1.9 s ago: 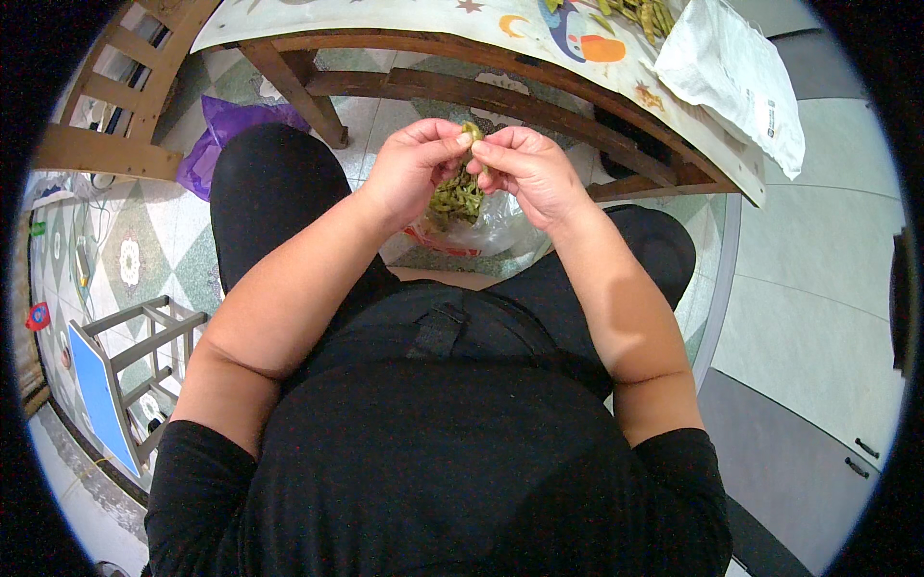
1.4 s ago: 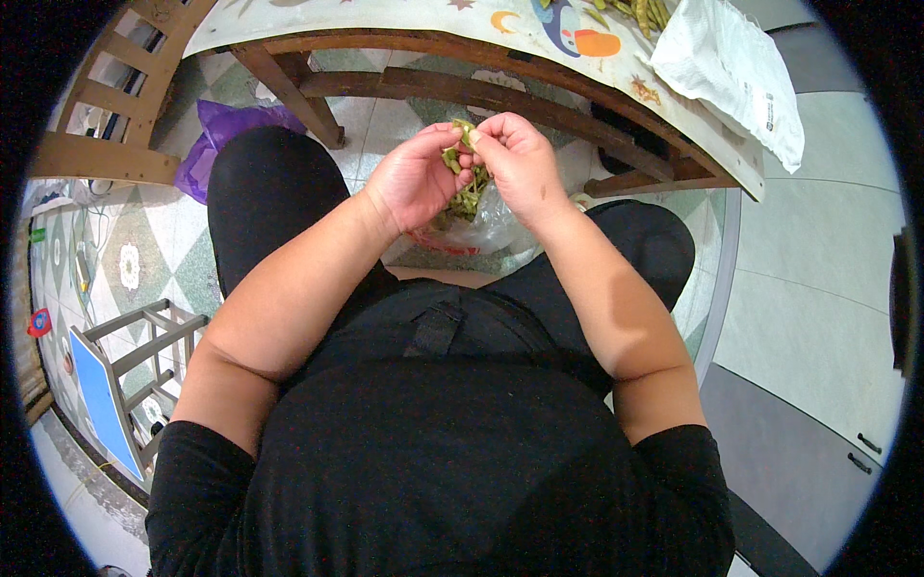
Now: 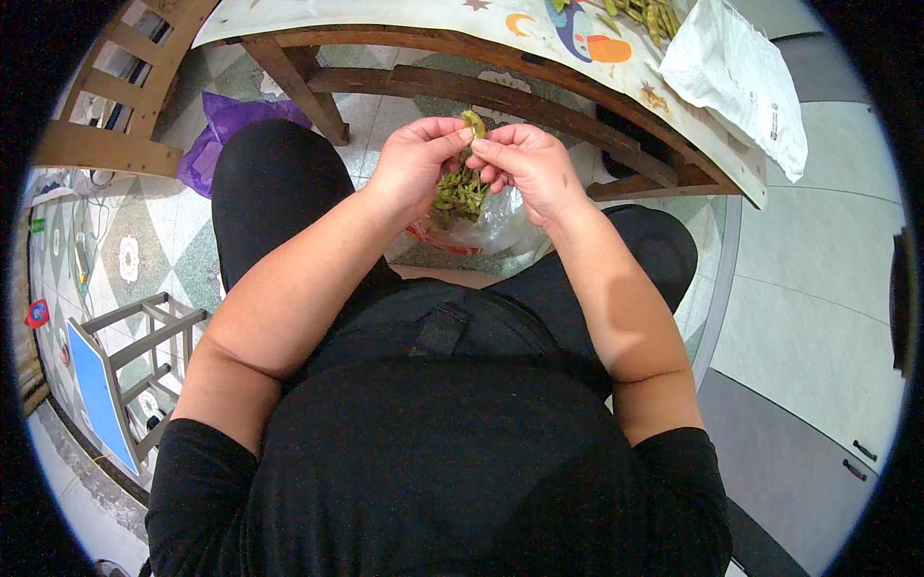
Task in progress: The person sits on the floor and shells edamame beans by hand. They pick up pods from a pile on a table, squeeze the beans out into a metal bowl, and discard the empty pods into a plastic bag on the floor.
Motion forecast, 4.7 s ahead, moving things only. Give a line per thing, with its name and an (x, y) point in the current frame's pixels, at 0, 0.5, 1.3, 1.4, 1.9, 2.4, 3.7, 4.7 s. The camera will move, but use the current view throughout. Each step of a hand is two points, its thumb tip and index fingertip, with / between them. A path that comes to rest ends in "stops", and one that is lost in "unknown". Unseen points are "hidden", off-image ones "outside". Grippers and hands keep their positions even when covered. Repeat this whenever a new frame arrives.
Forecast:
green edamame pod: (474, 125) (477, 126) (488, 113) (485, 127) hidden hidden hidden hidden
green edamame pod: hidden hidden hidden hidden outside outside (478, 135) (474, 134)
handful of shelled edamame beans: (459, 162) (460, 160) (440, 150) (434, 146) hidden hidden hidden hidden
left hand: (463, 129)/(467, 129) (462, 130)/(478, 136) (443, 128)/(462, 128) (434, 122)/(451, 125) (456, 116)/(453, 142) (479, 133)/(483, 149) (465, 126)/(466, 137) (450, 118)/(456, 125)
right hand: (481, 139)/(481, 148) (484, 136)/(487, 145) (491, 131)/(499, 133) (493, 134)/(501, 133) (555, 63)/(559, 63) (572, 5)/(579, 3) (481, 144)/(474, 163) (485, 140)/(480, 151)

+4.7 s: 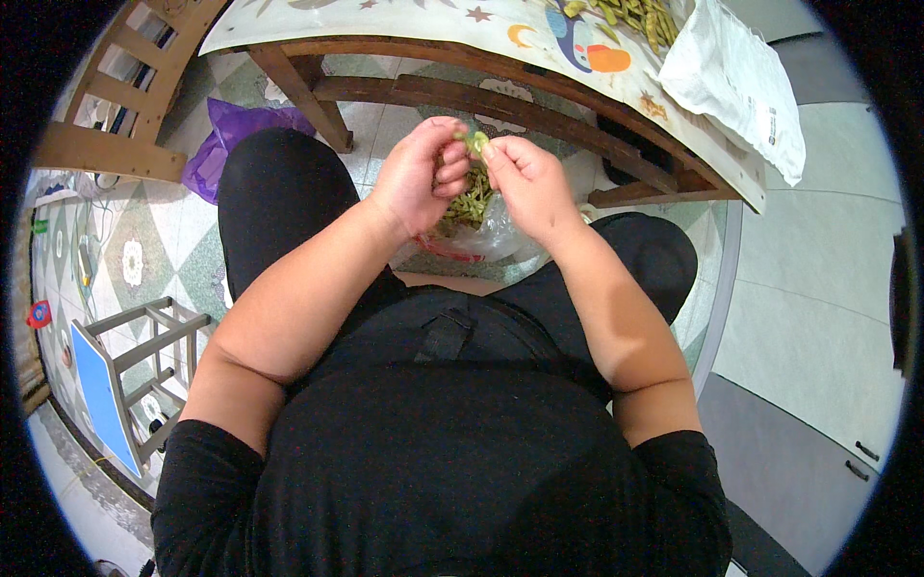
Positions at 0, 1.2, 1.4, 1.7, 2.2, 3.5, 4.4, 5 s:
green edamame pod: (478, 144) (485, 132) (482, 134) (478, 133) (485, 140) (480, 162) (494, 150) (502, 153)
handful of shelled edamame beans: hidden hidden hidden hidden hidden (457, 177) (448, 162) (443, 153)
left hand: (454, 128)/(460, 135) (479, 143)/(489, 146) (476, 142)/(483, 148) (475, 140)/(474, 147) (481, 146)/(477, 152) (470, 155)/(478, 159) (482, 151)/(486, 156) (455, 126)/(459, 132)
right hand: (489, 149)/(484, 160) (501, 143)/(493, 164) (499, 146)/(492, 166) (489, 154)/(489, 171) (482, 168)/(489, 182) (484, 178)/(490, 179) (499, 161)/(507, 166) (508, 145)/(519, 163)

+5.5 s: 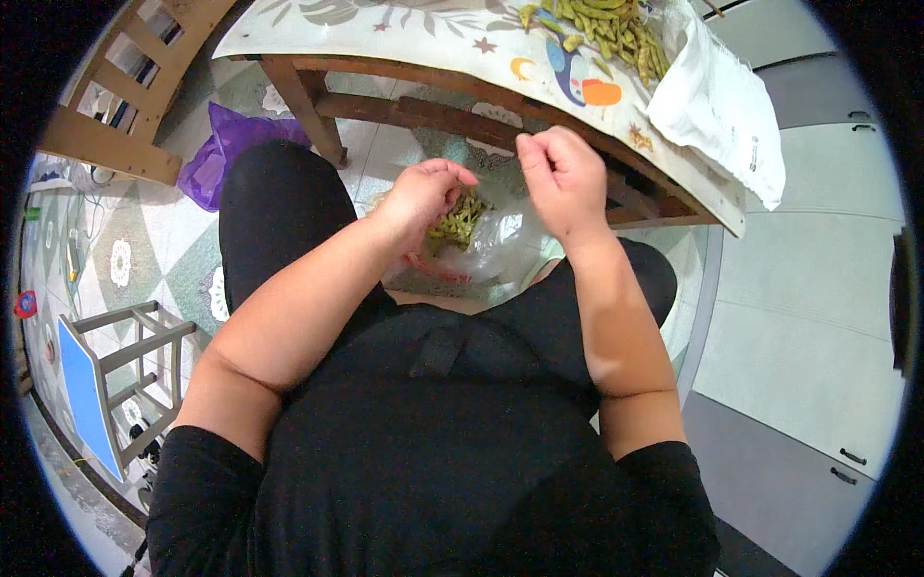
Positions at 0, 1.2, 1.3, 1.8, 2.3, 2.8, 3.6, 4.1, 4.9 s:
green edamame pod: hidden (502, 173) (497, 174) (485, 176) (483, 179) (483, 174) (490, 166) (480, 169) (492, 167)
left hand: (463, 174)/(471, 180) (489, 177)/(490, 179) (489, 177)/(490, 175) (482, 170)/(485, 164) (479, 176)/(478, 176) (468, 162)/(477, 168) (483, 173)/(480, 164) (481, 170)/(477, 164) (459, 163)/(468, 165)
right hand: (522, 138)/(530, 149) (512, 164)/(509, 163) (513, 161)/(508, 161) (496, 168)/(481, 178) (488, 179)/(481, 197) (494, 170)/(477, 182) (492, 174)/(481, 175) (488, 175)/(480, 175) (505, 159)/(509, 154)

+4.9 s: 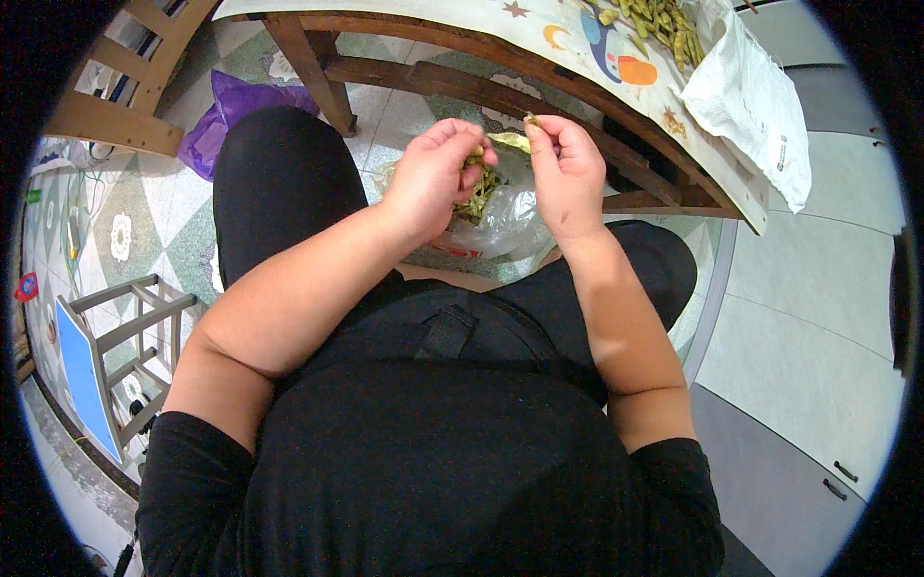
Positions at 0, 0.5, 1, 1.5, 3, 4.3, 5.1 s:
green edamame pod: hidden hidden hidden hidden hidden outside (588, 3)
handful of shelled edamame beans: (475, 153) (467, 153) (471, 155) (478, 156) (464, 167) outside outside
left hand: (479, 134)/(488, 136) (501, 147)/(502, 150) (505, 154)/(505, 153) (511, 151)/(514, 154) (485, 133)/(488, 135) unknown
right hand: (530, 132)/(533, 128) (518, 141)/(521, 133) (511, 140)/(507, 130) (520, 134)/(505, 134) (509, 146)/(511, 146) stops

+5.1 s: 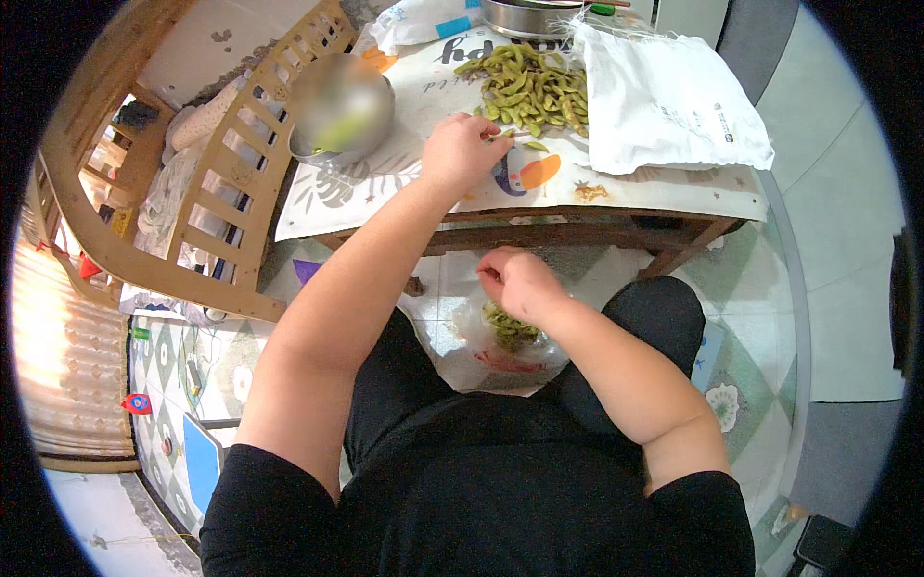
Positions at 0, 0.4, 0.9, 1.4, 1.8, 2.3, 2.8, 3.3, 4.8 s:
green edamame pod: (491, 136) (468, 136) (472, 277) (470, 283) (470, 282) (471, 275) (469, 277) (466, 284) (469, 289)
left hand: (498, 139)/(490, 131) (476, 140)/(472, 133) (476, 283)/(475, 269) (467, 284)/(470, 288) (467, 282)/(468, 285) (466, 279)/(472, 275) (465, 282)/(470, 280) (460, 286)/(464, 284) (464, 278)/(471, 283)
right hand: (488, 278)/(488, 272) (484, 273)/(493, 275) (481, 262)/(483, 280) (476, 277)/(477, 298) (480, 274)/(478, 294) (480, 267)/(479, 289) (478, 272)/(478, 292) (468, 289)/(473, 302) (474, 297)/(484, 299)

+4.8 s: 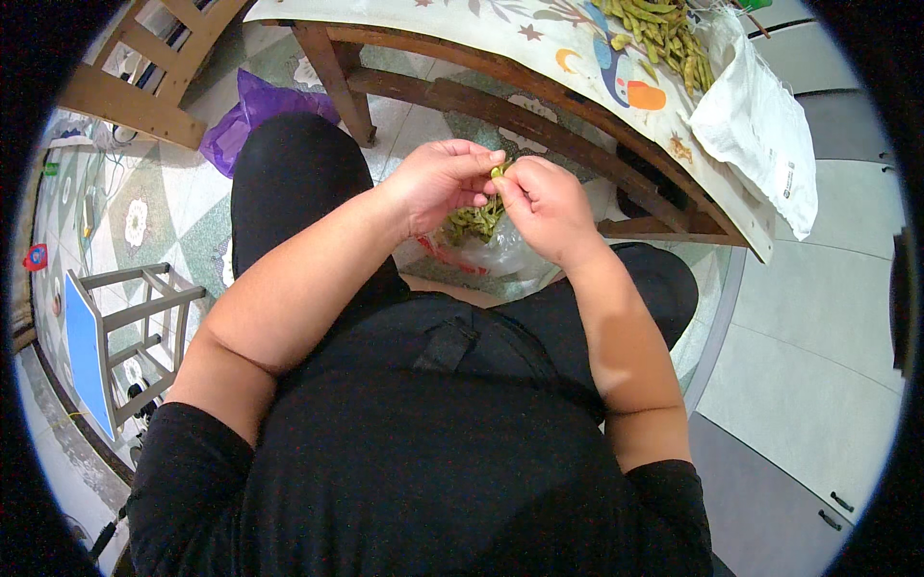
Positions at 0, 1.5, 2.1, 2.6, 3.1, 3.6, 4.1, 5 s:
green edamame pod: (650, 69) (658, 70) (524, 177) (507, 177) (506, 175) (497, 179) (524, 166) hidden
left hand: (496, 155)/(499, 165) (489, 160)/(495, 166) (513, 174)/(521, 165) (502, 165)/(498, 168) (497, 156)/(501, 166) (496, 161)/(504, 170) (469, 139)/(481, 143) (499, 144)/(499, 168)
right hand: (502, 184)/(512, 191) (653, 73)/(658, 73) (536, 172)/(526, 180) (519, 178)/(509, 186) (512, 183)/(509, 190) (511, 190)/(518, 187) (536, 176)/(542, 169) (636, 49)/(626, 34)

